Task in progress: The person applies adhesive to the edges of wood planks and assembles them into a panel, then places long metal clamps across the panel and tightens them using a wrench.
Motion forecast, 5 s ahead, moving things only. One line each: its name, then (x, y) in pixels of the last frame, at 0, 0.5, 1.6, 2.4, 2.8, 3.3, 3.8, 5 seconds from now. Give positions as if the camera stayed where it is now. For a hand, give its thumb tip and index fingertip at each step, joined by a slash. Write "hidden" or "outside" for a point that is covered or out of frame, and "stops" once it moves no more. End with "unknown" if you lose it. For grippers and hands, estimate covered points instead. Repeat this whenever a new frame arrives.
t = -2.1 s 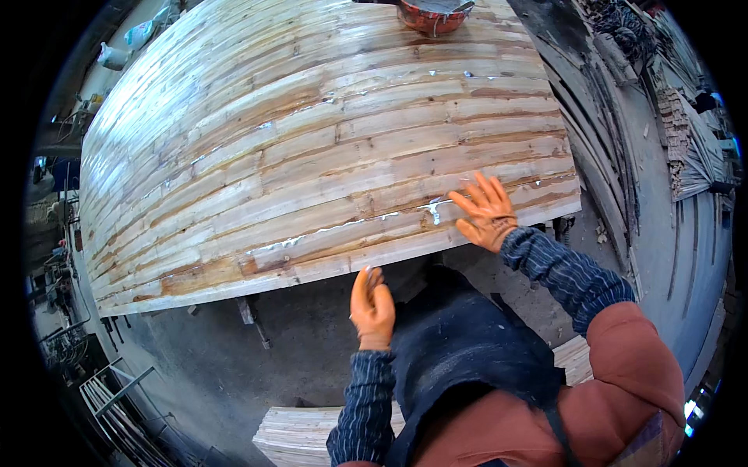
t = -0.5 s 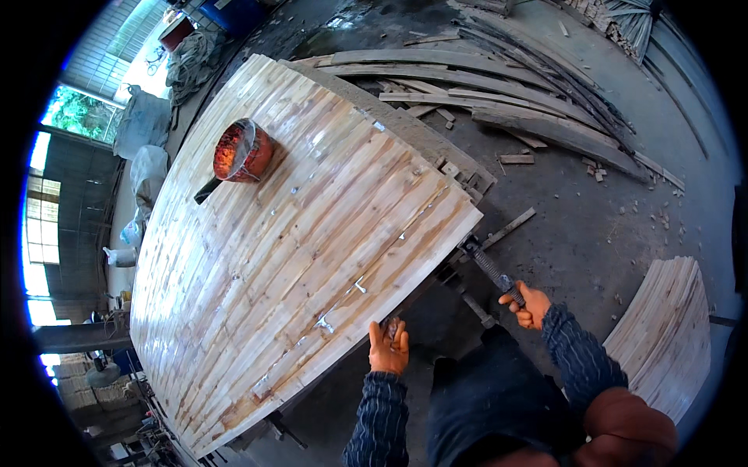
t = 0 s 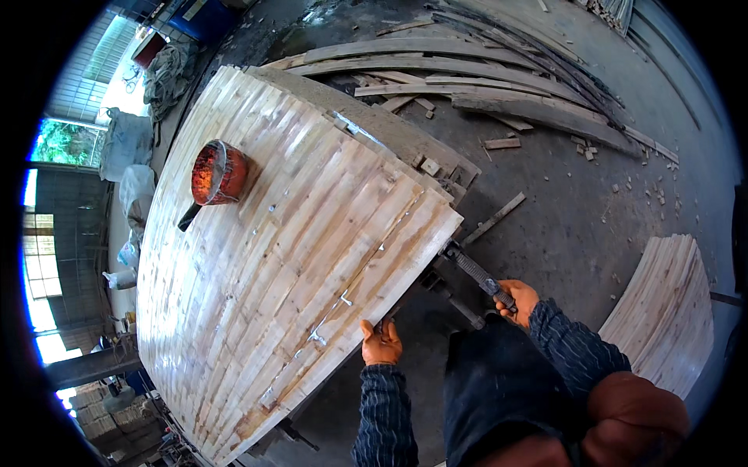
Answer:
adjustable steel wrench: hidden hidden hidden (252, 447) (252, 447) (253, 448) hidden (194, 460)
long metal screw clamp: (475, 271) (470, 269) (449, 269) hidden hidden hidden hidden hidden
left hand: (360, 324)/(370, 315) (360, 326)/(369, 318) (392, 451)/(399, 446) outside outside outside outside (216, 457)/(215, 451)
right hand: (507, 281)/(497, 283) (506, 290)/(496, 289) (460, 276)/(462, 251) (265, 445)/(262, 434) (249, 466)/(247, 459) (259, 448)/(268, 448) (262, 437)/(265, 436) (194, 459)/(194, 456)

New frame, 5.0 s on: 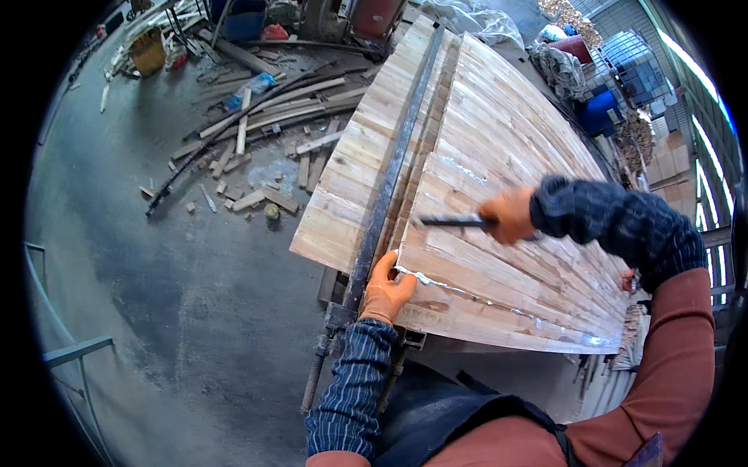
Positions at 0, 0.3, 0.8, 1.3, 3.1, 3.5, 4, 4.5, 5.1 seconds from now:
adjustable steel wrench: (470, 221) (347, 111) (396, 136) (435, 160) (501, 281) (503, 344) (411, 220) (347, 184) (459, 231)
left hand: (412, 274)/(393, 252) (409, 276)/(396, 256) (409, 280)/(398, 257) (410, 285)/(400, 256) (390, 306)/(368, 279) (384, 287)/(357, 263) (387, 301)/(366, 278) (397, 302)/(383, 283) (394, 309)/(382, 281)
right hand: (492, 232)/(487, 226) (399, 144)/(394, 140) (424, 136)/(418, 130) (452, 148)/(450, 141) (509, 304)/(501, 299) (509, 362)/(501, 355) (456, 241)/(451, 234) (404, 209)/(400, 202) (483, 248)/(476, 235)

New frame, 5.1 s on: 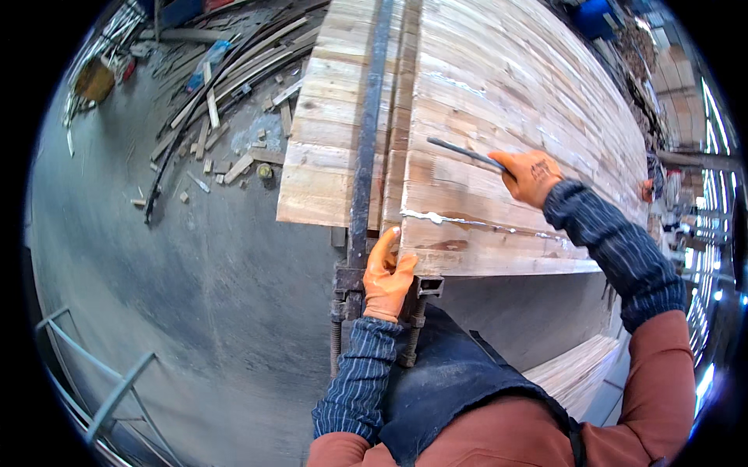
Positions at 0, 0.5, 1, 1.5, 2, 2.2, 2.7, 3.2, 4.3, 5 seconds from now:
adjustable steel wrench: (473, 155) (484, 157) (484, 157) (484, 157) (484, 157) (484, 157) (484, 157) (484, 157) (482, 156) (516, 172)
left hand: (413, 257)/(394, 228) (417, 247)/(392, 202) (414, 247)/(397, 205) (419, 248)/(393, 207) (408, 261)/(378, 222) (406, 257)/(376, 218) (404, 256)/(380, 213) (405, 252)/(386, 211) (368, 313)/(343, 271) (337, 335)/(315, 294)
right hand: (504, 173)/(494, 158) (552, 255)/(569, 258) (536, 264)/(524, 255) (533, 259)/(523, 249) (491, 298)/(481, 293) (415, 347)/(405, 338) (408, 340)/(408, 325) (401, 340)/(414, 327) (475, 134)/(489, 140) (507, 160)/(506, 162)

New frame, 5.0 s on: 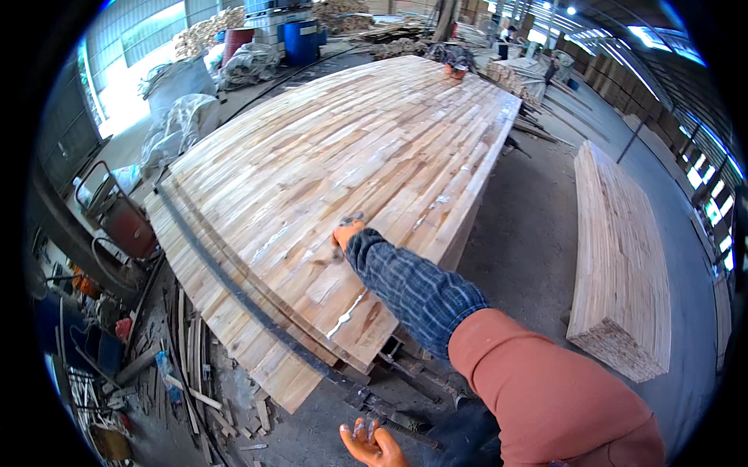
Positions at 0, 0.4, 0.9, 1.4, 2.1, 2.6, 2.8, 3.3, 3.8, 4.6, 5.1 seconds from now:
adjustable steel wrench: (345, 235) (413, 270) (462, 351) (456, 368) (451, 357) (469, 336) (456, 350) (444, 370) (449, 359) (457, 361) (445, 374)
long metal screw clamp: (411, 365) (411, 365) (411, 365) (406, 375) (402, 360) (403, 364) (403, 364) (403, 362) (400, 352) (412, 374) (410, 382)
left hand: (382, 429)/(344, 425) (395, 402)/(361, 400) (406, 403)/(383, 399) (420, 393)/(405, 383) (421, 393)/(398, 394) (430, 414)/(406, 414) (425, 417)/(400, 420) (420, 431)/(393, 434) (432, 423)/(410, 422) (413, 437)/(389, 436) (409, 447)/(387, 445)
right hand: (334, 237)/(337, 238) (423, 293)/(399, 271) (484, 338)/(471, 340) (476, 346)/(465, 342) (459, 350)/(446, 353) (477, 338)/(473, 337) (477, 337)/(471, 332) (464, 341)/(458, 334) (454, 353)/(443, 356) (479, 334)/(473, 330) (466, 346)/(460, 340)

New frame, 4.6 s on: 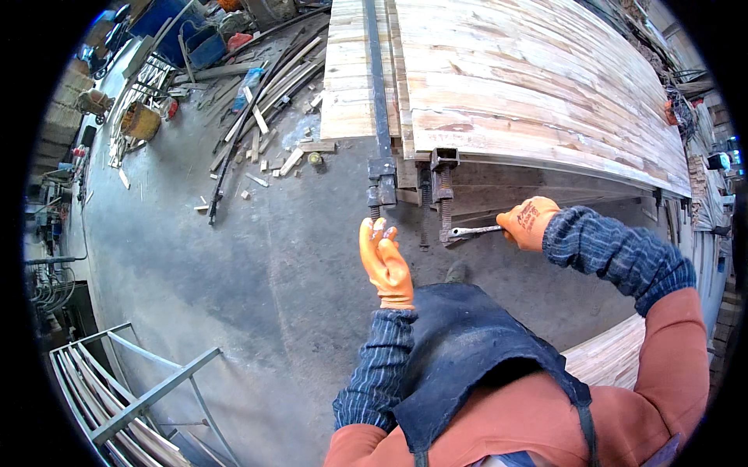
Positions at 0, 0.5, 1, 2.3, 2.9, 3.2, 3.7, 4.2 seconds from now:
adjustable steel wrench: (479, 230) (461, 227) (472, 236) (456, 231) (458, 246) (476, 247) (470, 224) (484, 227)
long metal screw clamp: (443, 187) (436, 187) (442, 185) (443, 187) (444, 188) (445, 186) (437, 185) (448, 203)
left hand: (380, 241)/(366, 221) (367, 246)/(355, 229) (377, 251)/(364, 233) (355, 262)/(343, 242) (365, 281)/(352, 263) (365, 262)/(347, 240) (349, 254)/(328, 230) (358, 254)/(335, 235)
right hand: (514, 235)/(513, 229) (497, 229)/(498, 222) (502, 240)/(499, 234) (490, 233)/(488, 227) (467, 247)/(460, 239) (494, 256)/(488, 249) (498, 225)/(500, 220) (512, 237)/(520, 226)

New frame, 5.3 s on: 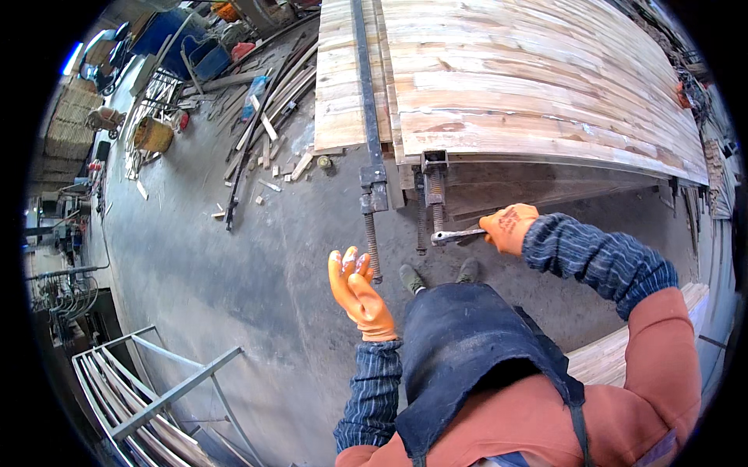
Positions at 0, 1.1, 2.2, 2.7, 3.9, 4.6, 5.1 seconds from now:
adjustable steel wrench: (466, 235) (474, 253) (447, 233) (448, 236) (469, 246) (454, 253) (478, 229)
long metal screw clamp: (436, 189) (436, 186) (436, 188) (432, 188) (433, 183) (417, 204) (443, 188)
left hand: (350, 276)/(334, 255) (368, 261)/(354, 238) (318, 260)/(308, 239) (322, 256)/(312, 236) (416, 198)/(402, 179) (463, 194)/(439, 174) (400, 228)/(367, 211)
right hand: (494, 239)/(494, 232) (482, 264)/(477, 257) (474, 233)/(477, 230) (478, 243)/(479, 239) (500, 265)/(489, 250) (460, 258)/(453, 254) (506, 245)/(496, 234)

